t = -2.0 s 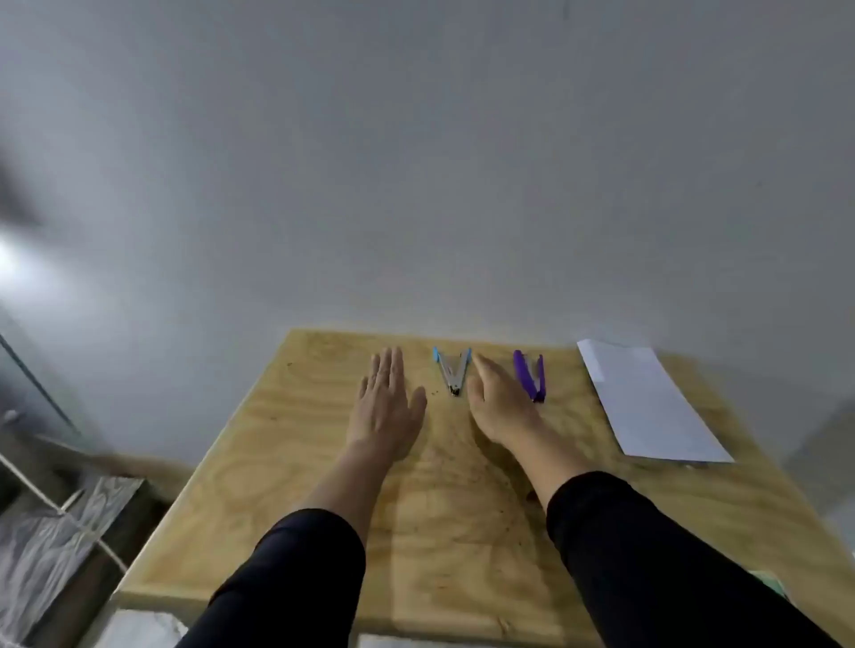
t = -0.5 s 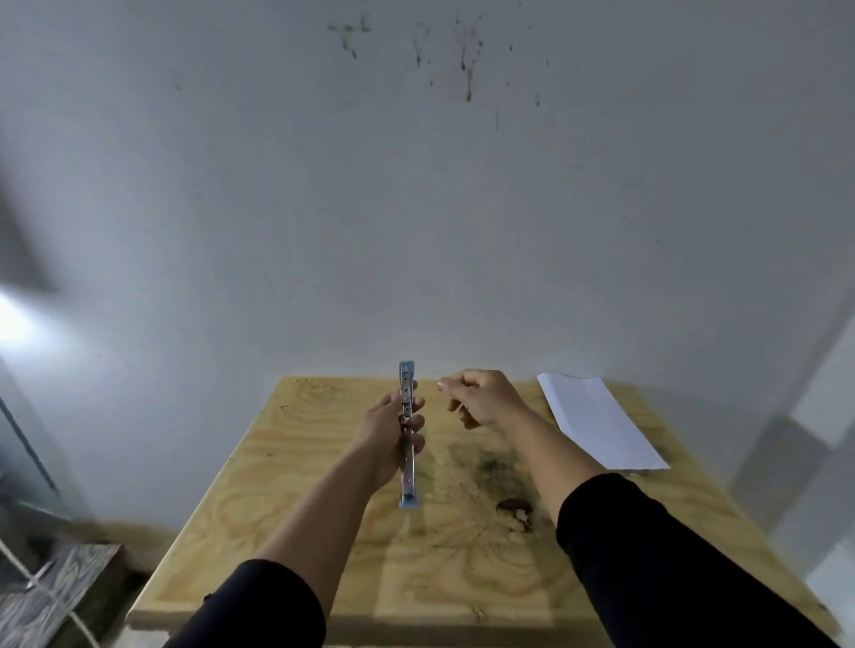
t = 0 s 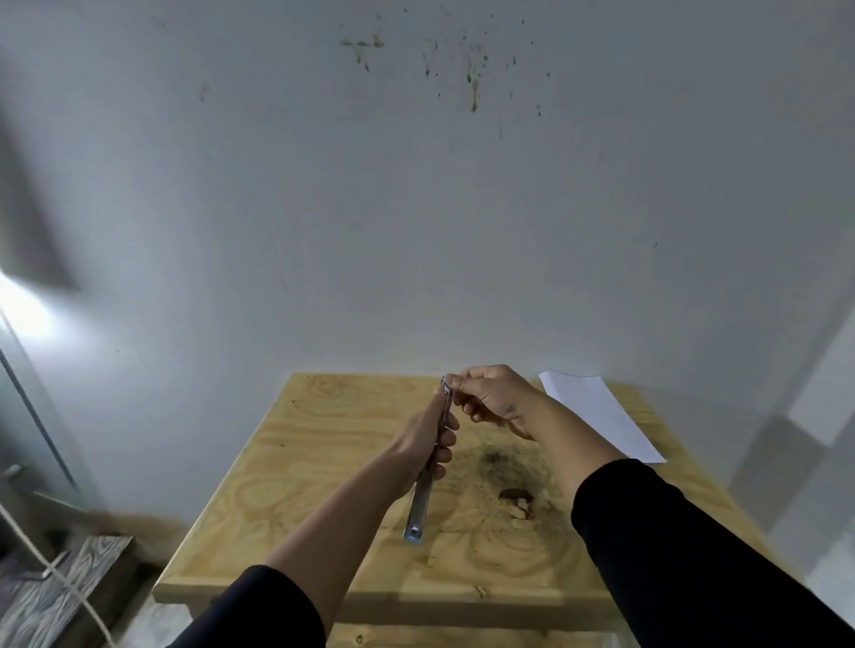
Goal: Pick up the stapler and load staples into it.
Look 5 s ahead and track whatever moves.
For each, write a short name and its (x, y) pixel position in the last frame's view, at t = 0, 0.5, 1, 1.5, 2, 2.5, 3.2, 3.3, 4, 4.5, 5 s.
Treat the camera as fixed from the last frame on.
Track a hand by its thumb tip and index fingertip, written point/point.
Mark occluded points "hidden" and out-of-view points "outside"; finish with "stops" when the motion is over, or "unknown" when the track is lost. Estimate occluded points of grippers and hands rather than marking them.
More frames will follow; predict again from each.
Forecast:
blue and silver stapler: (430, 461) (433, 459) (451, 407) (470, 424) (434, 486) (450, 466) (450, 496) stops
green and blue staple box: (680, 551) (680, 551) (680, 551) (680, 551) (680, 551) (680, 551) (680, 551) (680, 551) (623, 539) (590, 514) (595, 516)
left hand: (444, 383)/(455, 426) (445, 399)/(453, 422) (453, 435)/(439, 403) (442, 446)/(447, 416) (438, 443)/(432, 451) (450, 456)/(440, 458) (456, 449)/(435, 446) (470, 455)/(456, 441) (620, 547)/(605, 518) (576, 522)/(561, 489) (574, 526)/(559, 507)
right hand: (444, 379)/(450, 394) (445, 379)/(448, 394) (460, 402)/(446, 417) (463, 458)/(450, 451) (505, 469)/(497, 460) (515, 466)/(517, 463) (540, 475)/(534, 466) (567, 482)/(555, 473) (641, 519)/(633, 522) (592, 512)/(593, 496) (606, 512)/(605, 498)

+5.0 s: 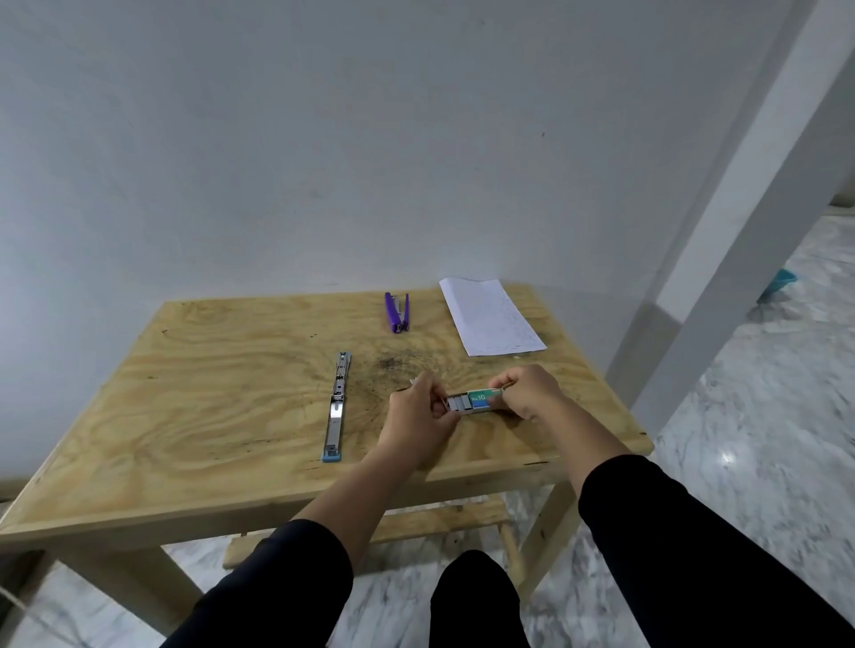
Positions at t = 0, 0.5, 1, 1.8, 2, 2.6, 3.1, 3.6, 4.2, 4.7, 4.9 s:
blue and silver stapler: (337, 406) (337, 406) (337, 406) (330, 402) (330, 401) (327, 401) (327, 383) stops
green and blue staple box: (477, 401) (459, 404) (456, 407) (466, 403) stops
strip of staples: hidden hidden hidden (381, 358) (380, 354) (373, 352) (344, 361) (338, 367) hidden hidden hidden
left hand: (457, 412)/(445, 398) (465, 403)/(442, 396) (458, 408)/(440, 395) (347, 377)/(340, 347) (347, 377)/(341, 351) (345, 377)/(333, 360) stops
right hand: (488, 397)/(489, 385) (461, 402)/(450, 395) (460, 396)/(455, 392) (384, 353)/(379, 351) (382, 351)/(379, 347) (372, 350)/(369, 343) (347, 357)/(342, 354) (338, 363)/(333, 362) (347, 359)/(335, 364) (368, 364)/(347, 358) (371, 355)/(343, 364)

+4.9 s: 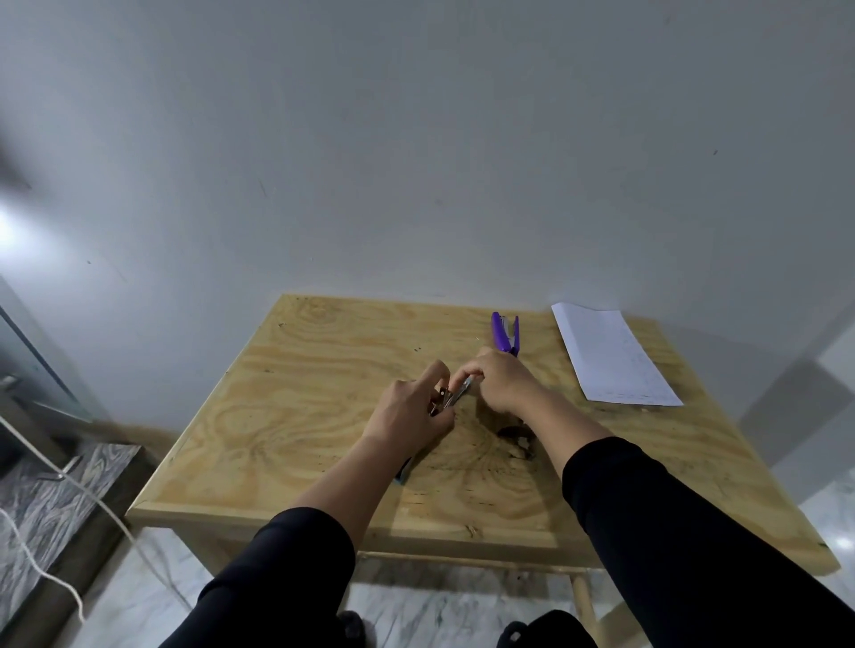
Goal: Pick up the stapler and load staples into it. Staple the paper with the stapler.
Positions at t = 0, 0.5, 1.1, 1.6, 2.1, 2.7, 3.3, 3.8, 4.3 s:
blue and silver stapler: (441, 405) (441, 405) (444, 404) (472, 396) (479, 391) (530, 391) (636, 395) (645, 397) (656, 416)
white paper: (612, 355) (612, 355) (612, 355) (612, 355) (612, 355) (612, 355) (612, 355) (622, 351) (603, 340)
left hand: (451, 403)/(444, 381) (450, 401)/(451, 377) (450, 402)/(448, 371) (467, 431)/(455, 393) (489, 386)/(470, 365) (445, 426)/(434, 419) (504, 397)/(500, 400) (591, 365)/(580, 376) (592, 351)/(573, 358)
right hand: (481, 383)/(449, 388) (485, 375)/(462, 377) (482, 377)/(476, 362) (478, 360)/(492, 345) (488, 341)/(464, 369) (502, 387)/(502, 371) (615, 398)/(620, 406) (622, 397)/(635, 418) (643, 377)/(623, 404)

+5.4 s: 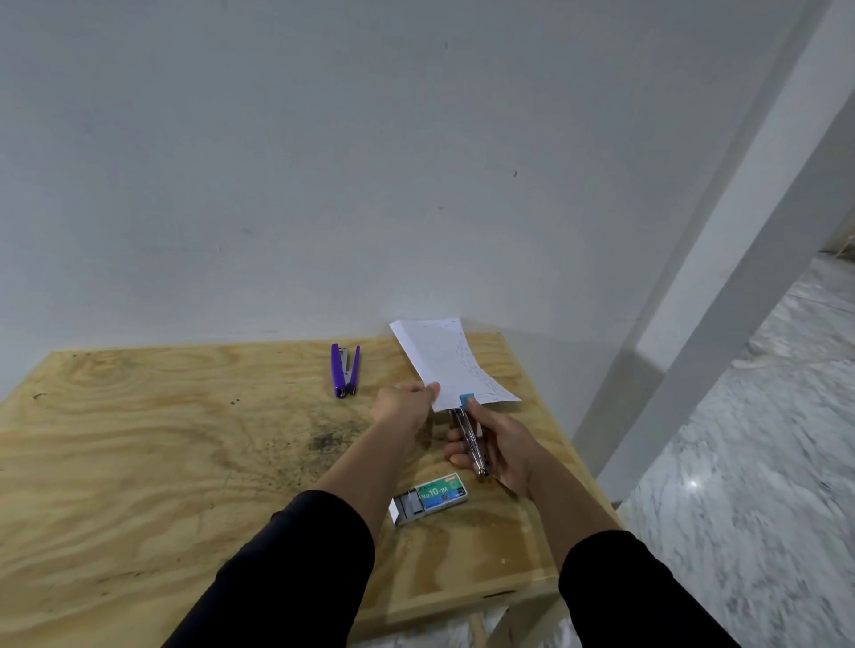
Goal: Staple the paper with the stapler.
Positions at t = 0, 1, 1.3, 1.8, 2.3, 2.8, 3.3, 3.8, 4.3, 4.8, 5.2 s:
blue and silver stapler: (472, 437) (473, 440) (474, 436) (471, 436) (476, 433) (483, 424) (475, 438) (470, 437) (467, 437) (465, 435) (488, 436)
right hand: (460, 399)/(442, 425) (456, 405)/(454, 427) (460, 398)/(449, 432) (457, 398)/(442, 429) (475, 393)/(449, 431) (456, 421)/(451, 426) (460, 409)/(451, 428) (464, 397)/(445, 435) (459, 397)/(442, 430) (452, 399)/(446, 426) (483, 398)/(464, 429)

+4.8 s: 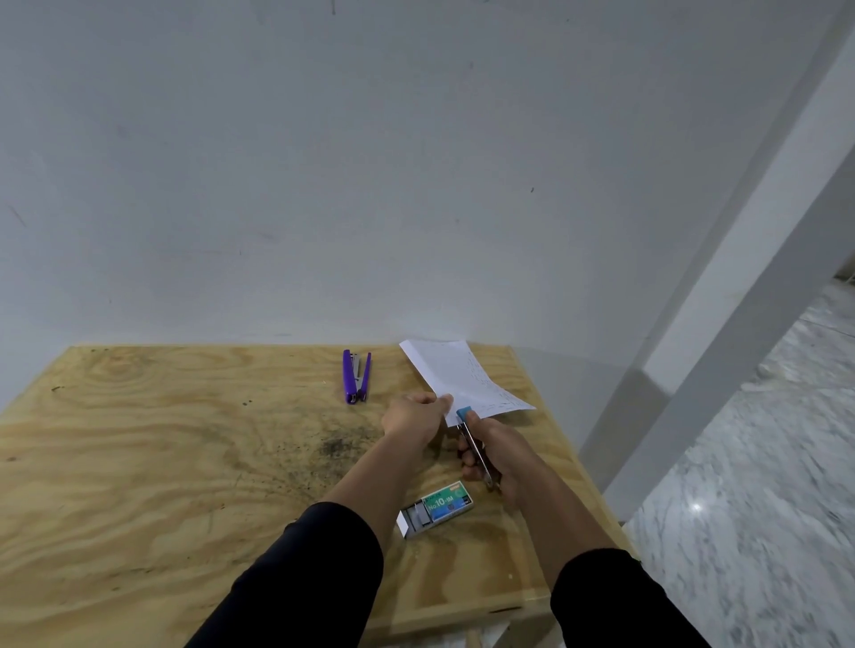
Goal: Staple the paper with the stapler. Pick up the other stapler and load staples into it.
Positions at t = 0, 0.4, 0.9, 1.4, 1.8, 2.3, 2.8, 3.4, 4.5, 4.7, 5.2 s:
blue and silver stapler: (476, 446) (498, 448) (483, 450) (310, 391) (281, 371) stops
purple stapler: (355, 377) (355, 377) (355, 377) (355, 377) (355, 377) (346, 372) (305, 397) (286, 456) (286, 443) (223, 439) (258, 483)
left hand: (446, 390)/(439, 398) (445, 393)/(437, 401) (377, 418)/(380, 421) (274, 452)/(275, 443) (270, 452)/(268, 439) (273, 455)/(269, 440) (299, 399)/(307, 405) (281, 454)/(265, 450) (243, 492)/(249, 432) (231, 420)/(207, 425) (224, 450)/(241, 478)
right hand: (463, 410)/(456, 436) (494, 410)/(474, 440) (469, 430)/(467, 447) (309, 388)/(321, 397) (285, 374)/(294, 379) (339, 383)/(371, 371) (306, 408)/(338, 369) (341, 394)/(317, 420) (310, 451)/(285, 448) (296, 452)/(270, 460) (371, 462)/(347, 451)

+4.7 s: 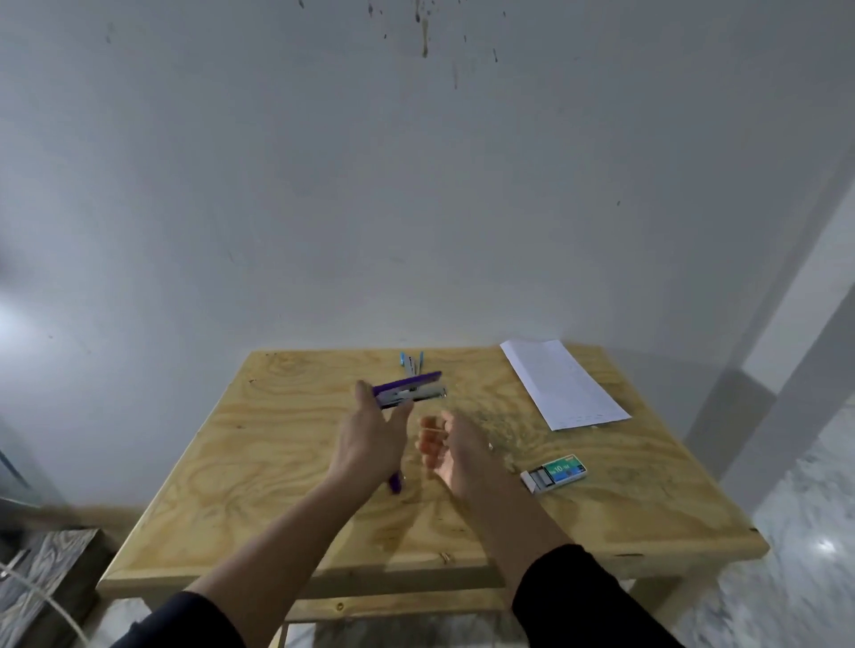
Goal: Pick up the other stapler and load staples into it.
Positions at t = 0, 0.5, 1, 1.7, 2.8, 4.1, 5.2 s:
purple stapler: (398, 405) (412, 446) (420, 464) (419, 466) (419, 466) (430, 451) (428, 446)
green and blue staple box: (554, 474) (554, 474) (554, 474) (552, 482) (557, 481) (538, 484) (538, 484)
strip of staples: hidden hidden hidden hidden (547, 451) hidden (430, 399)
left hand: (403, 392)/(383, 397) (388, 420)/(397, 444) (400, 422)/(389, 442) (548, 496)/(521, 438) (547, 495)/(513, 443) (424, 419)/(439, 444) (422, 398)/(442, 419)
right hand: (439, 423)/(422, 427) (495, 435)/(472, 428) (500, 425)/(478, 417) (568, 468)/(542, 466) (545, 439)/(546, 444) (466, 411)/(440, 411) (428, 395)/(430, 388)

